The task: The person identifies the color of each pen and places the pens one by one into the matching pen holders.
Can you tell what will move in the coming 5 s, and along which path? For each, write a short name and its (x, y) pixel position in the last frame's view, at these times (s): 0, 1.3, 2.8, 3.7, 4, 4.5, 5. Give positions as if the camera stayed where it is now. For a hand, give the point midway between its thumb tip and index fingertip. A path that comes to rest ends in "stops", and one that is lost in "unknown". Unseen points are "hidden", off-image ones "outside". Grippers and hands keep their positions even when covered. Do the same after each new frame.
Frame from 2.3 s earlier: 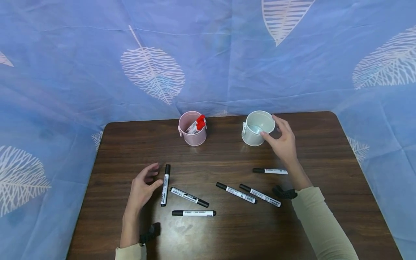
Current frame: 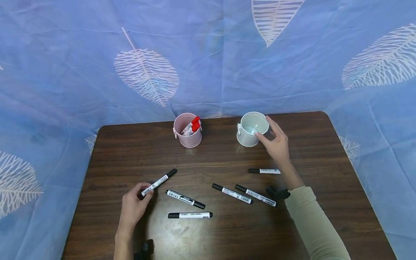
black-capped white marker: (158, 183) (163, 174) (189, 155) (203, 145) (210, 142) (213, 138) (219, 135)
left hand: (156, 189) (161, 177) (186, 155) (200, 146) (206, 143) (210, 139) (217, 135)

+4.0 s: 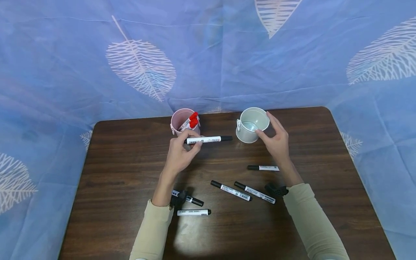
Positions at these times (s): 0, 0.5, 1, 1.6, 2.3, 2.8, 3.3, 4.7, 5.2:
black-capped white marker: (208, 139) (212, 135) (218, 132) (225, 126) (235, 124) (240, 122) (244, 123) (249, 120) (250, 124)
left hand: (205, 140) (209, 136) (216, 132) (223, 127) (233, 124) (238, 122) (243, 121) (250, 118) (253, 119)

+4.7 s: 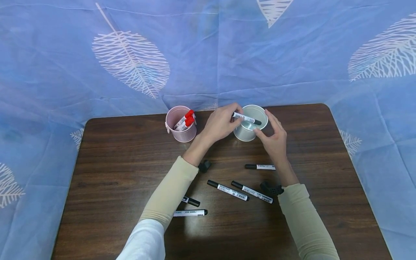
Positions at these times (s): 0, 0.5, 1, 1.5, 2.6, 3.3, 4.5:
left hand: (248, 116) (251, 117) (251, 115) (244, 119) (228, 131) (216, 143) (200, 152)

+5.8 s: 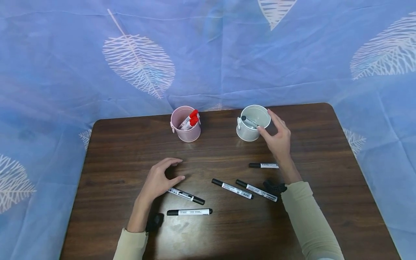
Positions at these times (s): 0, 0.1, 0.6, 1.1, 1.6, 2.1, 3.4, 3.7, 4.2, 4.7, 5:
black-capped white marker: (185, 196) (185, 196) (185, 196) (185, 196) (185, 195) (187, 190) (187, 174) (189, 166) (189, 160) (191, 147) (192, 144)
left hand: (188, 169) (188, 171) (185, 176) (181, 184) (181, 189) (182, 188) (182, 172) (184, 167) (185, 161) (187, 147) (188, 145)

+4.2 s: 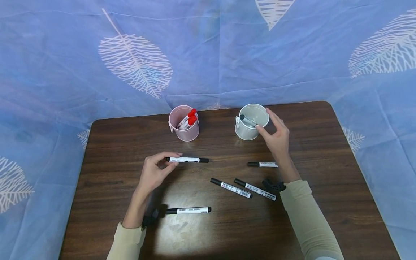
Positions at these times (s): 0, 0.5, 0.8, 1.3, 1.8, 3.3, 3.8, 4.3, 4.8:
black-capped white marker: (187, 160) (189, 147) (190, 145) (199, 138) (208, 126) (219, 114) (222, 109) (229, 106) (233, 107)
left hand: (183, 160) (185, 147) (187, 145) (194, 138) (203, 126) (213, 114) (218, 107) (226, 104) (232, 105)

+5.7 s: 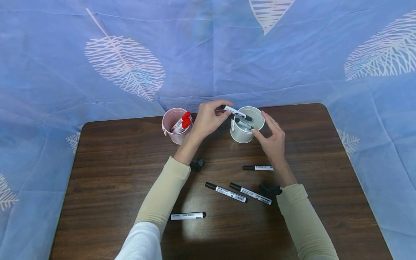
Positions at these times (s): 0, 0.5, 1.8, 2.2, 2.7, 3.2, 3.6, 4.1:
black-capped white marker: (237, 113) (244, 123) stops
left hand: (237, 108) (245, 113) (238, 134) (234, 139) (228, 148) (220, 153) (214, 159) (209, 168)

